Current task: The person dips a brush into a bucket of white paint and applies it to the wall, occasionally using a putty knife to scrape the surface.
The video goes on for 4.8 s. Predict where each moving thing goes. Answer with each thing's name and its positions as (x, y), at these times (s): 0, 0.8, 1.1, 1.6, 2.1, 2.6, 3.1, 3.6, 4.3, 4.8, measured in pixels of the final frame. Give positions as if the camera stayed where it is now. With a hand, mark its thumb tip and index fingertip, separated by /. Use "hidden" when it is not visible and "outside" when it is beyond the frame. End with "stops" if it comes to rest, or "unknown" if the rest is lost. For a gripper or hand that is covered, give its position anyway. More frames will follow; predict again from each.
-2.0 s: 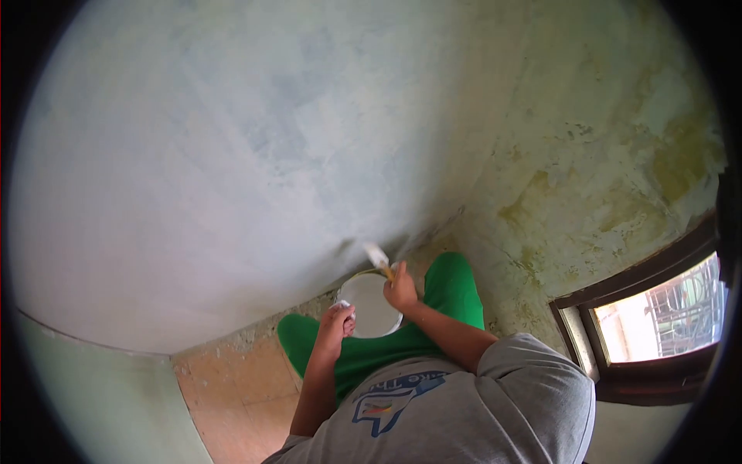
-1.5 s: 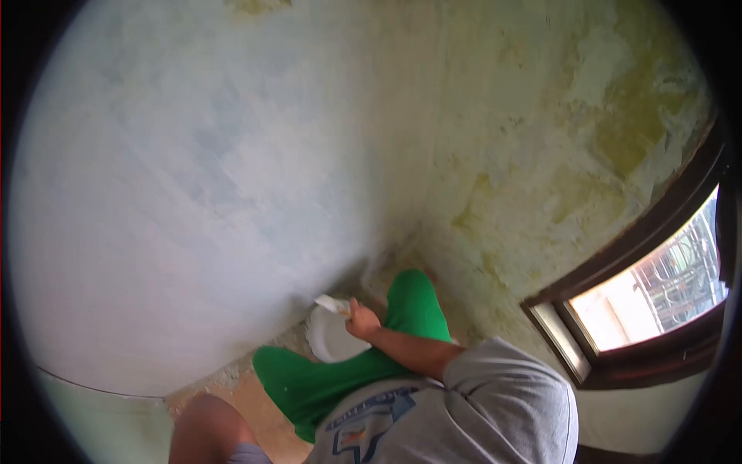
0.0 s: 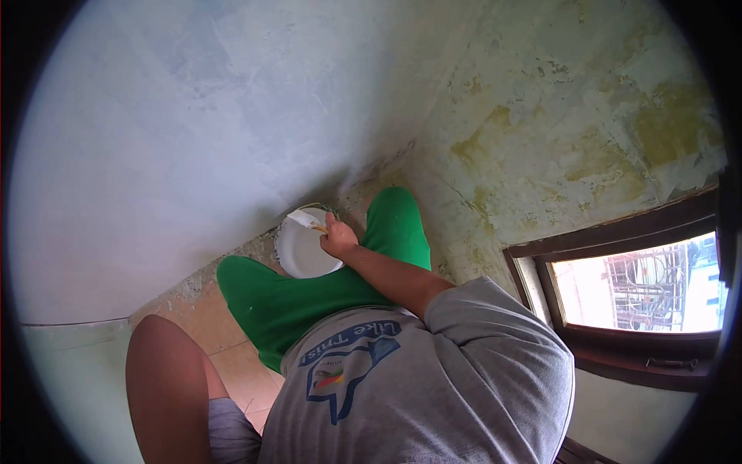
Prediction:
paintbrush with wooden handle: (311, 223) (337, 194) (396, 168) (425, 135) (406, 134) (401, 154) (403, 147) (403, 149) (423, 162) (417, 139)
right hand: (326, 235)/(329, 221) (338, 212)/(344, 211) (396, 183)/(388, 182) (433, 151)/(420, 153) (415, 154)/(400, 157) (400, 152)/(395, 148) (400, 145)/(396, 143) (386, 153)/(385, 156) (421, 179)/(426, 178) (416, 153)/(421, 145)

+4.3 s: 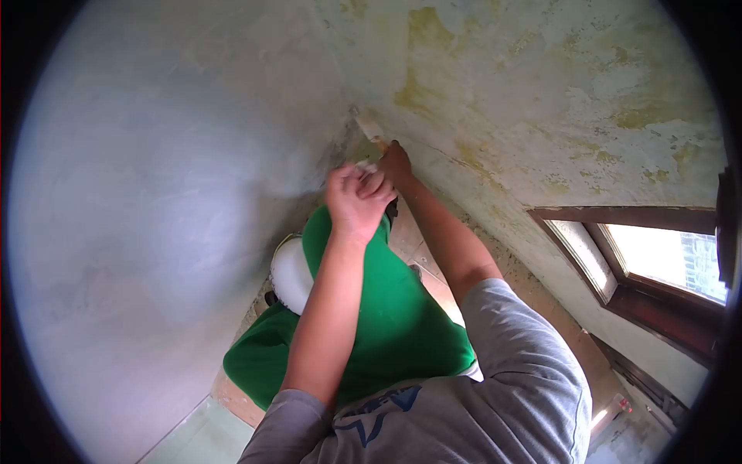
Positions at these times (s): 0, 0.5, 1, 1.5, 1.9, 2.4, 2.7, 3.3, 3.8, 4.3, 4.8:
paintbrush with wooden handle: (373, 131) (351, 107) (369, 133) (352, 106) (354, 97) (352, 121) (347, 115) (354, 117) (366, 109) (352, 102) (369, 127)
left hand: (346, 163)/(364, 176) (302, 152)/(334, 161) (303, 147)/(336, 158) (299, 152)/(331, 161) (303, 152)/(335, 162) (313, 156)/(338, 168) (310, 159)/(335, 170) (312, 156)/(339, 167) (307, 158)/(333, 170) (302, 157)/(328, 172) (308, 153)/(331, 171)
right hand: (382, 156)/(389, 148) (360, 125)/(360, 111) (376, 148)/(381, 143) (360, 126)/(363, 121) (360, 121)/(363, 117) (356, 135)/(359, 133) (354, 134)/(356, 137) (362, 128)/(370, 130) (372, 130)/(381, 122) (366, 126)/(360, 106) (378, 151)/(380, 135)

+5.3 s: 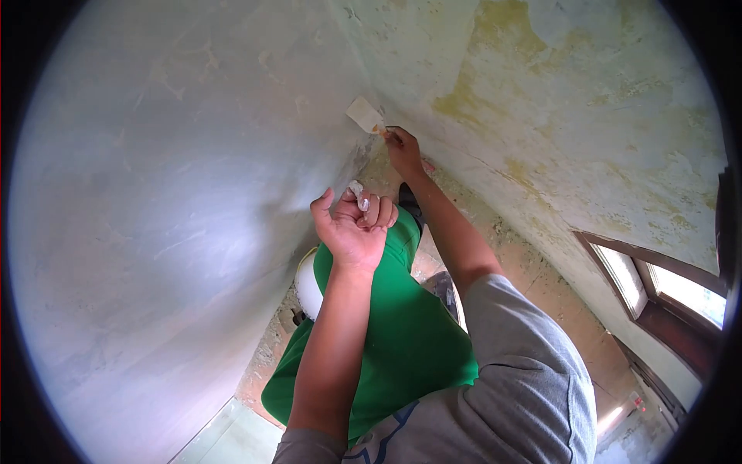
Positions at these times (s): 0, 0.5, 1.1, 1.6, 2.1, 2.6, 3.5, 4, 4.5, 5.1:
paintbrush with wooden handle: (371, 119) (397, 141) (366, 128) (388, 125) (388, 137) (367, 89) (349, 100) (421, 170) (465, 225) (397, 398)
white paint bucket: (306, 283) (306, 283) (306, 283) (306, 283) (306, 283) (306, 283) (306, 283) (306, 283) (306, 283) (322, 302)
left hand: (327, 188)/(361, 207) (323, 189)/(357, 204) (326, 192)/(361, 209) (318, 191)/(353, 206) (321, 192)/(353, 209) (324, 194)/(353, 213) (322, 195)/(353, 212) (265, 273)/(300, 278) (286, 329)/(296, 327) (338, 274)/(323, 266)
right hand: (389, 134)/(387, 131) (408, 159)/(412, 158) (377, 139)/(378, 136) (391, 136)/(386, 140) (406, 146)/(405, 148) (379, 109)/(379, 103) (371, 118)/(371, 110) (432, 177)/(436, 179) (472, 247)/(477, 242) (408, 410)/(400, 403)

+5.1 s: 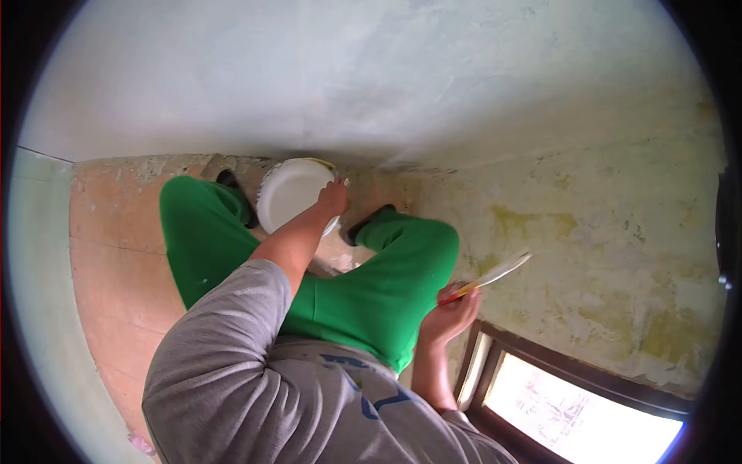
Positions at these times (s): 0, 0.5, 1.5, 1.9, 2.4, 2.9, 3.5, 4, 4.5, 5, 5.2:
paintbrush with wooden handle: (487, 278) (441, 260) (519, 192) (647, 122) (609, 441) outside outside outside outside outside outside
white paint bucket: (298, 200) (299, 196) (328, 188) (353, 198) outside outside (338, 453) outside stops
left hand: (347, 201)/(343, 185) (335, 198)/(341, 176) (320, 202)/(319, 190) (366, 191)/(326, 185) outside/(298, 442) outside (274, 374)/(249, 348) (184, 420)/(176, 414) (179, 436)/(183, 434) (180, 446)/(187, 449) (186, 450)/(190, 453)
right hand: (478, 292)/(462, 290) (430, 284)/(417, 279) (528, 225)/(512, 214) (667, 189)/(638, 186) outside outside outside outside outside outside outside

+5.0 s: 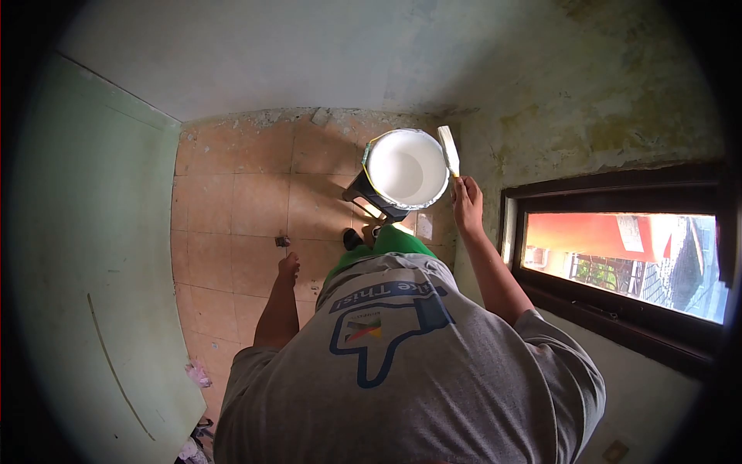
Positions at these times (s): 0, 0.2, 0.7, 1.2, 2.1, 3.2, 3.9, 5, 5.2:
paintbrush with wooden handle: (450, 158) (450, 158) (458, 164) (455, 162) (473, 157) (429, 106) (436, 101) (444, 112) (448, 118)
left hand: (297, 252)/(298, 259) (297, 260)/(297, 268) (298, 251)/(298, 260) (303, 250)/(300, 256) (322, 223)/(318, 231) (382, 124)/(376, 127) (349, 79)/(340, 79) (390, 77)/(382, 66) (392, 75)/(385, 60)
right hand: (459, 176)/(453, 185) (459, 178)/(453, 186) (466, 184)/(459, 191) (464, 181)/(456, 188) (479, 176)/(477, 179) (429, 110)/(433, 109) (438, 103)/(442, 110) (451, 116)/(453, 118) (449, 118)/(450, 124)

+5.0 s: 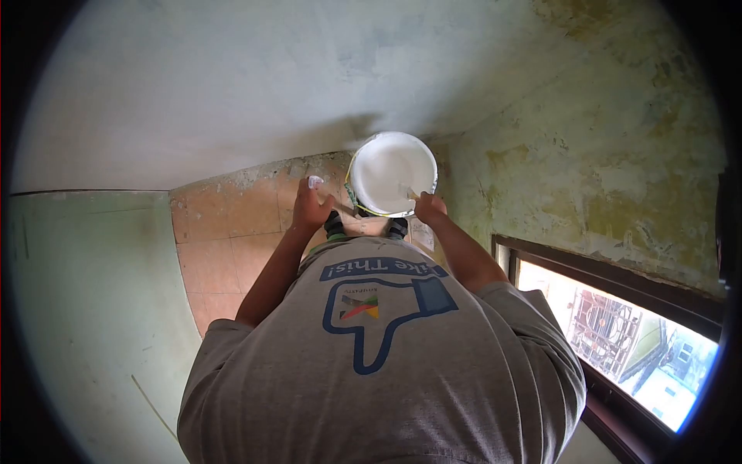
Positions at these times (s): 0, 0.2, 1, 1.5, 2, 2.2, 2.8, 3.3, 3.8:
paintbrush with wooden handle: (410, 194) (417, 195) (416, 161) (487, 54) (487, 9) outside outside (487, 1) (455, 18)
left hand: (332, 197)/(320, 183) (332, 197)/(321, 179) (339, 190)/(330, 179) (344, 171)/(345, 175) (324, 180)/(326, 184) (316, 182)/(320, 184) (315, 177)/(319, 180) (310, 166)/(315, 170) (319, 174)/(321, 179)
right hand: (418, 200)/(422, 199) (417, 198)/(421, 200) (424, 186)/(427, 182) (488, 90)/(498, 76) (490, 42)/(499, 30) (505, 32)/(515, 20) (497, 36)/(503, 29) (485, 43)/(492, 37) (453, 55)/(459, 49)

